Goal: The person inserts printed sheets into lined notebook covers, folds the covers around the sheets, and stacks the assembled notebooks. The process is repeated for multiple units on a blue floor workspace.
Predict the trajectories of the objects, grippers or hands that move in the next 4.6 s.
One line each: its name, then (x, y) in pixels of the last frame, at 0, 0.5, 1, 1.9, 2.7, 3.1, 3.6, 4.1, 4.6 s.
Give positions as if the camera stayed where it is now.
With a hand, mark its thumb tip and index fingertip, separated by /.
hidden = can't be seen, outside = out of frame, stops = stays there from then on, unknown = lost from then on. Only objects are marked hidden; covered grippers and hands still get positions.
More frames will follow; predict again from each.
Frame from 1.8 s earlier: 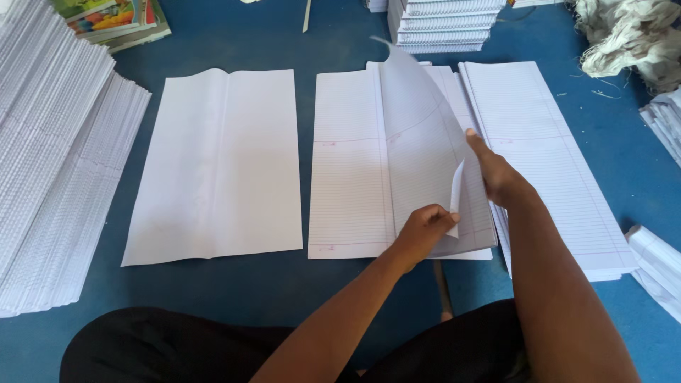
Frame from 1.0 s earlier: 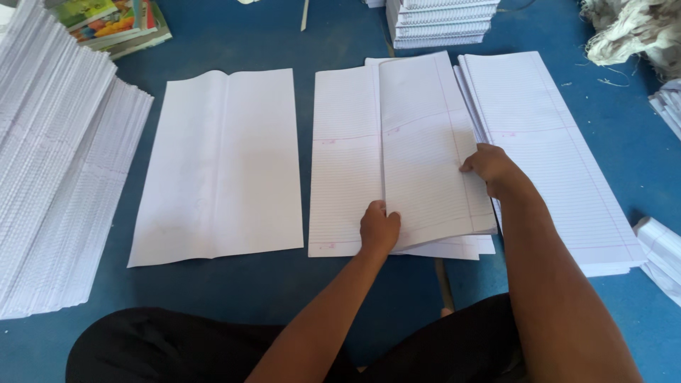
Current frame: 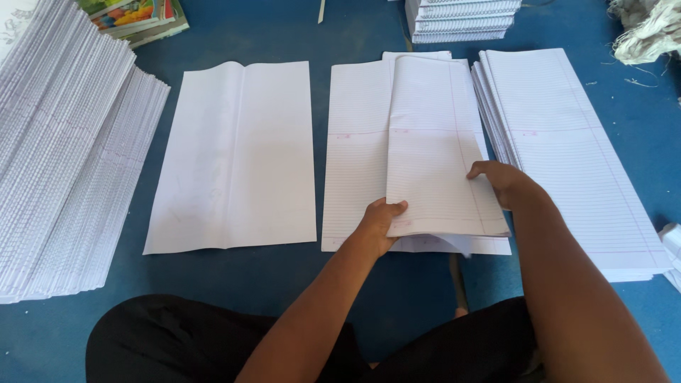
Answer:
folded bundle of lined paper: (438, 147) (434, 147) (434, 139) (345, 131) (326, 166) (329, 168) stops
left hand: (404, 202)/(405, 201) (402, 205)/(400, 203) (381, 195)/(384, 203) (209, 181)/(213, 186) (163, 235)/(142, 232) (164, 238)/(143, 233) (168, 227)/(149, 227) (169, 213)/(161, 222) (173, 207)/(158, 221)
right hand: (468, 176)/(484, 180) (460, 176)/(469, 185) (459, 163)/(464, 156) (368, 171)/(379, 158) (344, 196)/(356, 188) (348, 199)/(358, 189) stops

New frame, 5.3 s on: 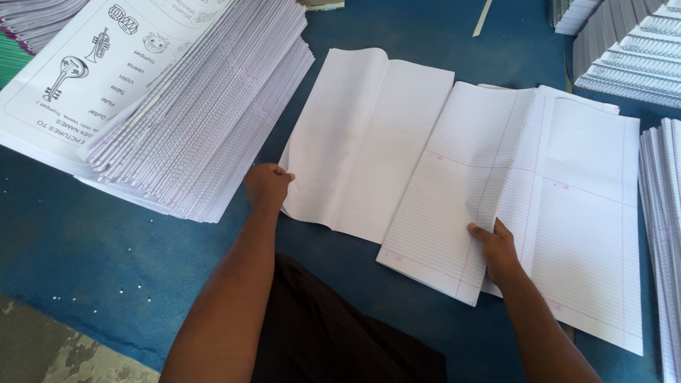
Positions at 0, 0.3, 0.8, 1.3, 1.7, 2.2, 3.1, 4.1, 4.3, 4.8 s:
folded bundle of lined paper: (460, 189) (461, 186) (454, 156) (412, 141) (408, 143) (425, 163) hidden hidden hidden hidden
sheet printed with musical instruments: (363, 141) (364, 140) (360, 139) (354, 130) (362, 122) (395, 125) (402, 140) (413, 138) stops
left hand: (295, 176)/(286, 177) (313, 166)/(300, 172) (314, 155)/(299, 144) (326, 152)/(329, 141) (350, 156)/(357, 143) (389, 179)/(394, 164) (380, 154)/(396, 178) (375, 174)/(378, 174) (374, 173)/(379, 174) (376, 179)/(380, 180)
right hand: (471, 225)/(476, 217) (472, 222)/(480, 214) (469, 192)/(473, 182) (429, 169)/(435, 160) (420, 168)/(425, 159) (418, 169)/(422, 163) (421, 177)/(421, 172) (439, 164)/(442, 173) (446, 162)/(446, 176) (449, 170)/(440, 182)

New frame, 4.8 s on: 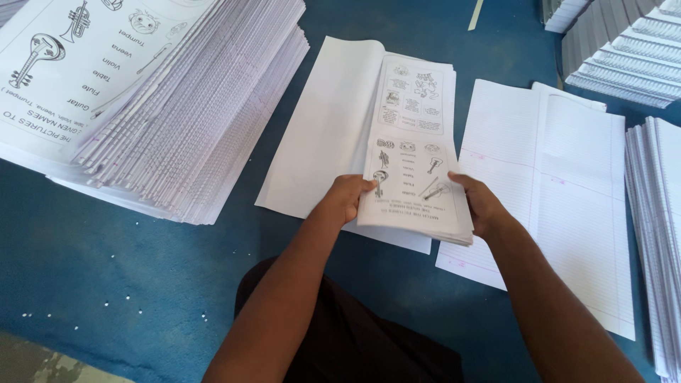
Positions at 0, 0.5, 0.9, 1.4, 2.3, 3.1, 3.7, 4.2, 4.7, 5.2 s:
sheet printed with musical instruments: (413, 143) (423, 153) (443, 157) (489, 109) (557, 107) (579, 96) (587, 85) (575, 86) (596, 77) (594, 73)
left hand: (374, 181)/(377, 181) (384, 195)/(384, 198) (392, 183)/(398, 184) (434, 102)/(439, 101) (491, 113)/(500, 102) (471, 151)/(477, 142) (455, 170)/(462, 159) (445, 182)/(449, 166) (437, 197)/(435, 187) (439, 193)/(437, 183)
right hand: (451, 173)/(439, 185) (459, 194)/(457, 184) (486, 205)/(485, 191) (519, 192)/(513, 169) (600, 139)/(613, 109) (587, 148)/(593, 122) (566, 161)/(571, 142) (531, 173)/(535, 158) (522, 196)/(519, 184) (523, 193)/(517, 183)

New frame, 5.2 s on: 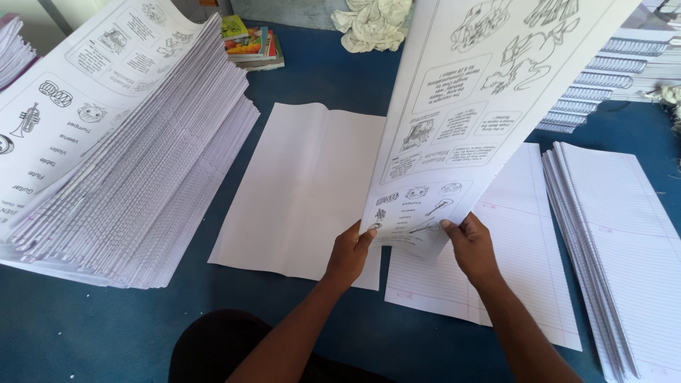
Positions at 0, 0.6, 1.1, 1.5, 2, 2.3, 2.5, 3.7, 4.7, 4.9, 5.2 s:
sheet printed with musical instruments: (473, 119) (435, 117) (392, 124) (322, 99) (211, 72) (140, 74) (124, 78) (115, 106) (109, 94) stops
left hand: (374, 230)/(374, 221) (356, 212)/(361, 210) (320, 197)/(326, 196) (237, 162)/(241, 154) (87, 124)/(91, 109) outside/(0, 110) outside outside (132, 141)/(128, 138) (166, 146)/(164, 143) (254, 161)/(249, 158)
right hand: (444, 221)/(440, 213) (432, 217)/(431, 208) (397, 209)/(394, 206) (324, 183)/(320, 180) (196, 145)/(194, 139) (100, 143)/(113, 145) (74, 144)/(91, 149) (63, 166)/(98, 152) (264, 151)/(292, 140) (298, 154)/(324, 144) (370, 168)/(378, 166)

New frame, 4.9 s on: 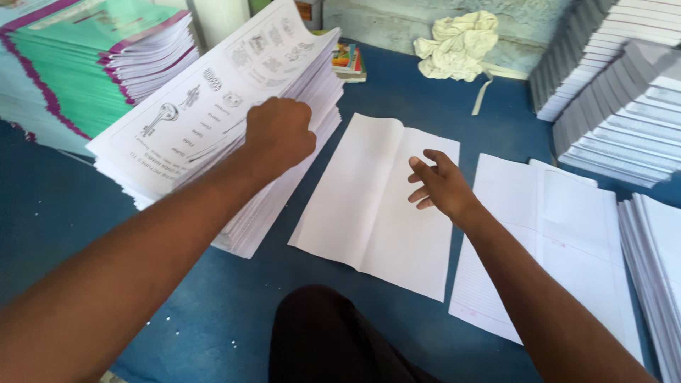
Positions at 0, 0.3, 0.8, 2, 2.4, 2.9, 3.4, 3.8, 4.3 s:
left hand: (302, 135)/(299, 133) (372, 160)/(365, 157) (434, 232)/(428, 219) (464, 289)/(467, 287) (466, 298)/(472, 284) (467, 295)/(466, 282) (472, 283)/(468, 284) (475, 277)/(471, 304) (469, 290)/(468, 301)
right hand: (413, 159)/(428, 154) (476, 182)/(475, 182) (533, 255)/(540, 257) (508, 311)/(513, 298) (477, 301)/(481, 305) (488, 303)/(492, 307) (491, 303)/(501, 311) (494, 292)/(508, 311) (600, 297)/(616, 306)

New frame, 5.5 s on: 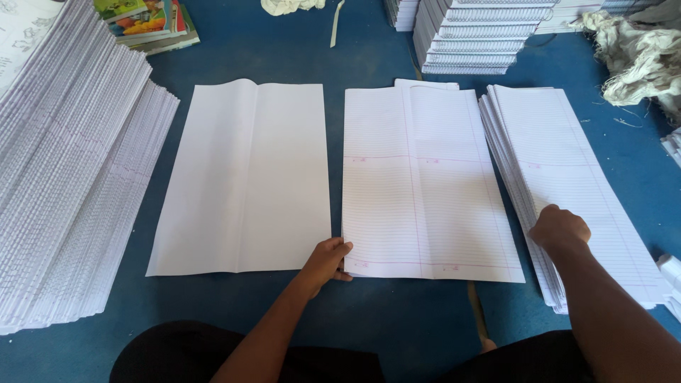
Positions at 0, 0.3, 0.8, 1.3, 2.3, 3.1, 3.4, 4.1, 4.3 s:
open lined sheet: (420, 179) (420, 179) (419, 179) (419, 178) (406, 180) (409, 180) (411, 180) (415, 183) (416, 183)
folded bundle of lined paper: (569, 186) (570, 186) (567, 194) (584, 182) (464, 169) (465, 173) (466, 178) stops
right hand: (531, 228)/(550, 225) (530, 228)/(539, 226) (519, 217)/(540, 216) (540, 190)/(551, 183) (488, 166)/(502, 139) (494, 176)/(512, 154) (497, 180)/(515, 160) (501, 186)/(519, 168) (499, 187)/(517, 170)

